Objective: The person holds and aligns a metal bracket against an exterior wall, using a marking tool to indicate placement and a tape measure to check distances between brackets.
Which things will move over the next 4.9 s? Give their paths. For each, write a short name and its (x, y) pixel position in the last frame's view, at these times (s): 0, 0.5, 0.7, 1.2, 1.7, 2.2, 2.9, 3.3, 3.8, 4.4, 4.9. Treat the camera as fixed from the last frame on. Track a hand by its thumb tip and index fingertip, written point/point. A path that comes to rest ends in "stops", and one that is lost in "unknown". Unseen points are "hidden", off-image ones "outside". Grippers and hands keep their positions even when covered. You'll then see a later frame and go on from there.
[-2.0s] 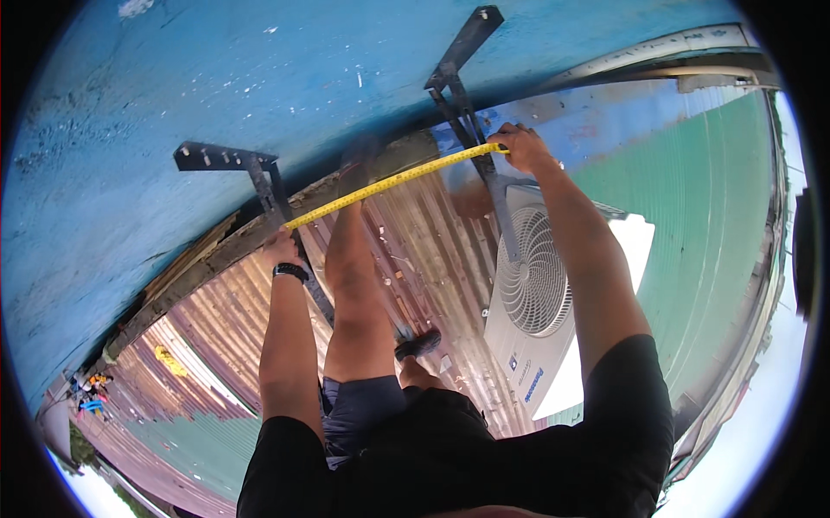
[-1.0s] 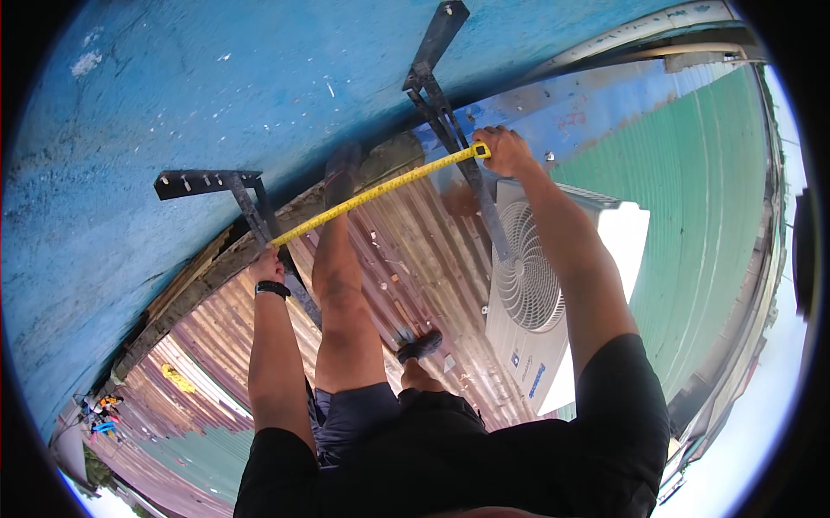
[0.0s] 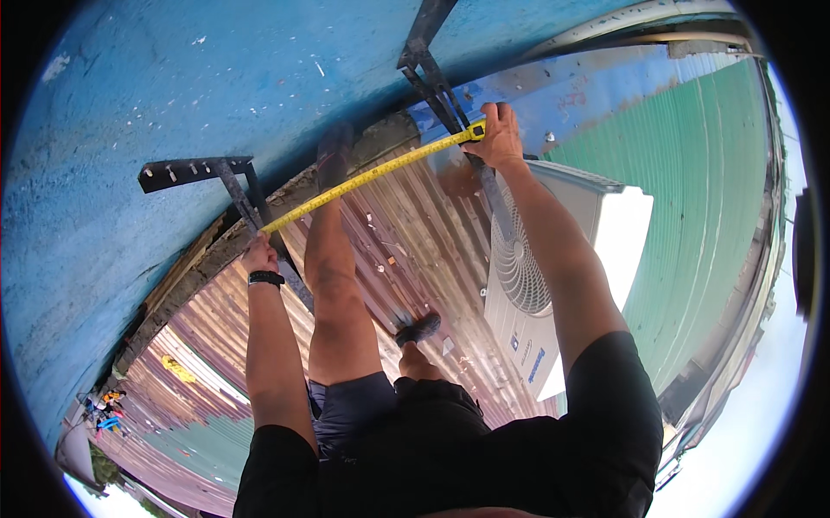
yellow tape measure: (476, 131) (475, 130) (472, 131) (454, 137) (464, 132) (478, 130) (463, 161) (484, 257) (508, 263) (524, 271) (509, 447)
left hand: (259, 230)/(262, 232) (261, 230)/(263, 232) (263, 229)/(264, 235) (265, 230)/(264, 235) (267, 232)/(265, 235) (261, 229)/(262, 233) (268, 249)/(268, 252) (331, 323)/(328, 318) (328, 320)/(328, 317) (339, 319)/(336, 317) (424, 244)/(421, 232)
right hand: (468, 145)/(484, 111) (473, 143)/(489, 111) (473, 142)/(489, 110) (472, 141)/(487, 110) (470, 142)/(485, 111) (473, 143)/(489, 112) (474, 151)/(490, 129) (500, 231)/(505, 212) (514, 226)/(524, 208) (522, 233)/(535, 210) (467, 291)/(516, 231)

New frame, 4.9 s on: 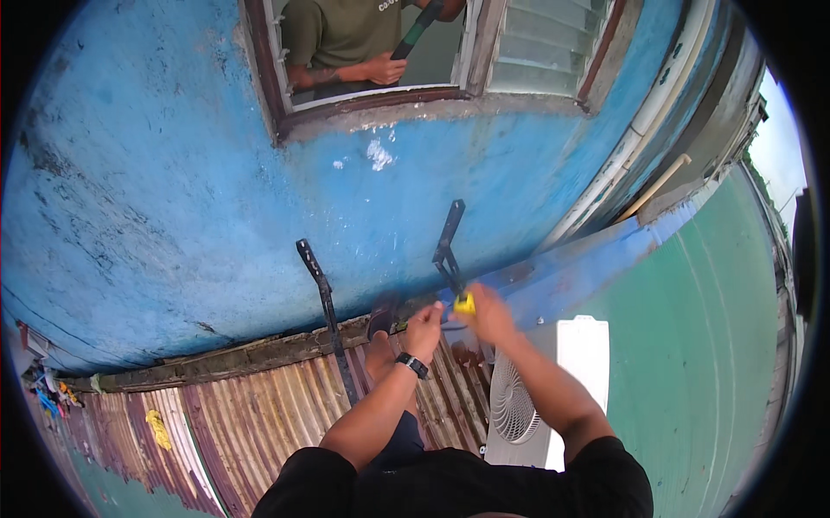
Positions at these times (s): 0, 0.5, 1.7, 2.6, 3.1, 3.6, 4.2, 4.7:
yellow tape measure: (464, 304) (443, 89) (489, 36) hidden hidden hidden hidden hidden
green and black cordless drill: (418, 28) (418, 28) (452, 84) (513, 408) (514, 411) (499, 400) (468, 290) (466, 274)
left hand: (440, 314)/(439, 315) (363, 339)/(369, 335) (494, 74)/(470, 73) (488, 315)/(492, 309) (483, 329)/(491, 334) (492, 332)/(497, 342) (464, 256)/(466, 265) (459, 239)/(460, 247)
right hand: (456, 315)/(476, 290) (441, 75)/(447, 83) (441, 219)/(484, 169) (522, 476)/(530, 456) (521, 477)/(522, 460) (500, 454)/(506, 443) (475, 316)/(478, 314) (474, 292)/(477, 287)

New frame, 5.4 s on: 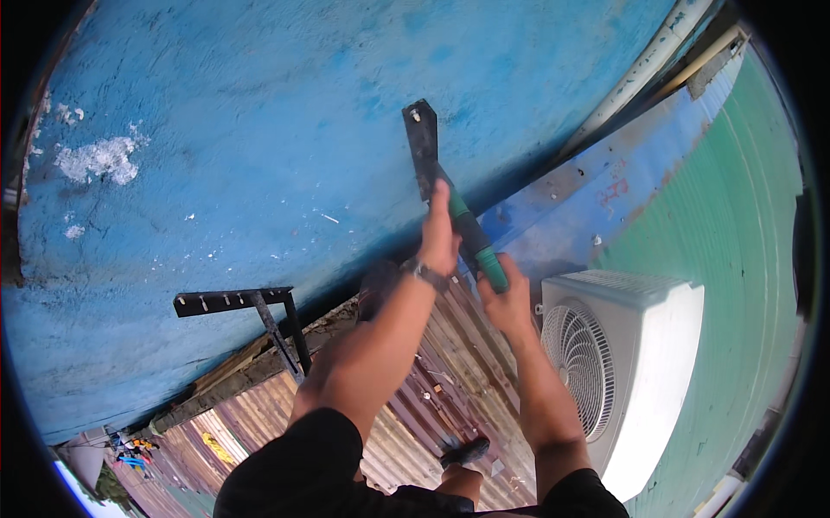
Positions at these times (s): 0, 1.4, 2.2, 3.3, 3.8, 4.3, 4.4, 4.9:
green and black cordless drill: (467, 225) (468, 225) (468, 214) (467, 213) (464, 222) (449, 233) (463, 245) (442, 370)
left hand: (443, 185)/(455, 199) (431, 166)/(445, 190) (433, 151)/(446, 167) (429, 162)/(448, 176) (455, 156)/(449, 161) (448, 162)/(444, 167) (465, 163)/(461, 170) outside
right hand: (483, 276)/(489, 264) (489, 272)/(492, 255) (483, 258)/(485, 247) (485, 267)/(486, 258) (470, 274)/(477, 262) (455, 291)/(463, 277) (466, 315)/(476, 301) outside

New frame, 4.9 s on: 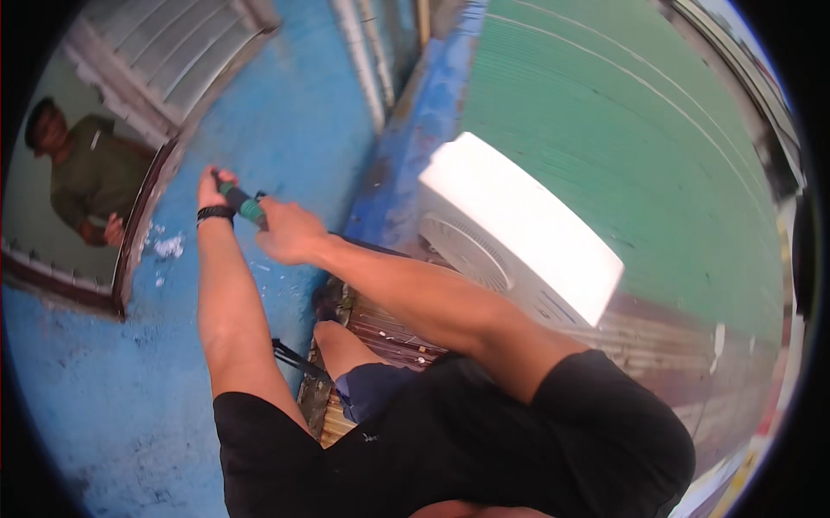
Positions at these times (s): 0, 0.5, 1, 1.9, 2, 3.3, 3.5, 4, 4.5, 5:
green and black cordless drill: (241, 202) (352, 251) (359, 278) (370, 245) (368, 246) (315, 227) (310, 227) (302, 223) stops
left hand: (205, 164)/(208, 172) (313, 215)/(318, 222) (312, 235)/(316, 239) (347, 271)/(351, 273) (352, 274)/(356, 277) (312, 249)/(320, 248) (305, 236)/(321, 231) (302, 221)/(311, 222) (306, 221)/(312, 223) (292, 238)/(314, 234)
right hand: (262, 236)/(264, 217) (378, 285)/(380, 263) (393, 314)/(394, 291) (422, 277)/(420, 268) (418, 273)/(415, 264) (345, 242)/(342, 235) (338, 240)/(334, 232) (328, 238)/(324, 229) (330, 236)/(328, 230) (316, 232)/(315, 227)

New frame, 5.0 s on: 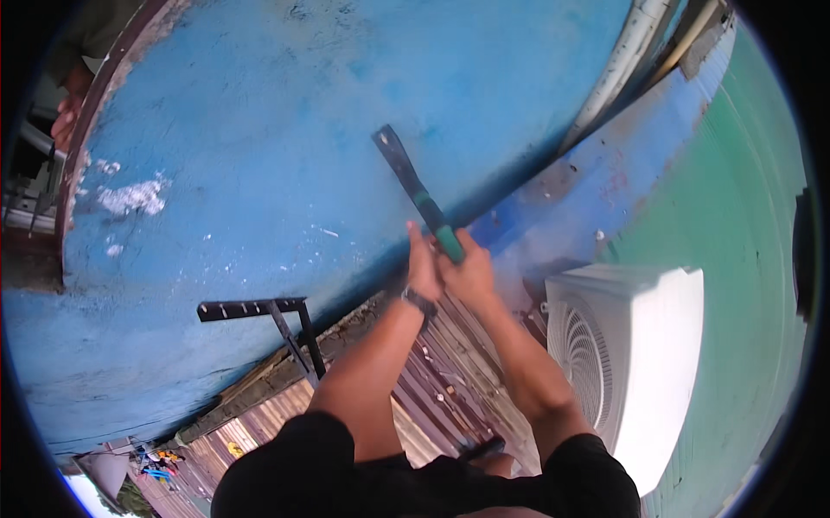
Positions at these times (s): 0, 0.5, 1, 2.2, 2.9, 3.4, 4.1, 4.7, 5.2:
green and black cordless drill: (431, 211) (474, 281) (508, 377) (494, 491) (492, 493) (490, 486) (473, 440) (459, 400) (445, 327)
left hand: (404, 223)/(440, 233) (430, 219)/(456, 227) (494, 310)/(492, 320) (456, 403)/(465, 414) (479, 424)/(476, 429) (432, 383)/(439, 386) (408, 359)/(410, 355) (403, 327)/(411, 313) (425, 275)/(431, 267)
right hand: (449, 254)/(452, 243) (495, 342)/(503, 329) (516, 423)/(528, 414) outside outside outside (496, 494)/(499, 485) (485, 457)/(487, 445) (450, 379)/(456, 374)

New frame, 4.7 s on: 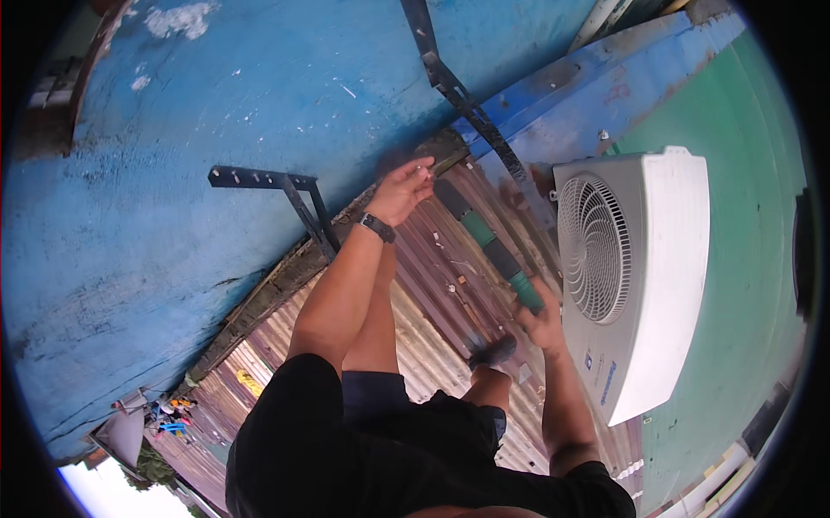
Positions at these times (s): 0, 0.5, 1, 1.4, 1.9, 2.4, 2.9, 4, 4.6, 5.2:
green and black cordless drill: (488, 241) (465, 186) (457, 124) (454, 119) (460, 118) (457, 125) (455, 128) (483, 243) (513, 325) (519, 349)
left hand: (426, 169)/(433, 160) (443, 137)/(447, 133) (450, 90)/(438, 86) (441, 89)/(433, 91) (443, 101)/(443, 115) (448, 86)/(452, 89) (437, 92)/(441, 101) (476, 182)/(475, 195) (505, 257)/(502, 267) (496, 254)/(500, 267)
right hand: (517, 309)/(519, 294) (472, 237)/(477, 233) (462, 161)/(464, 159) (460, 157)/(462, 151) (463, 140)/(461, 140) (458, 150)/(458, 147) (460, 156)/(460, 152) (488, 288)/(494, 279) (517, 370)/(530, 359) (531, 417)/(542, 400)

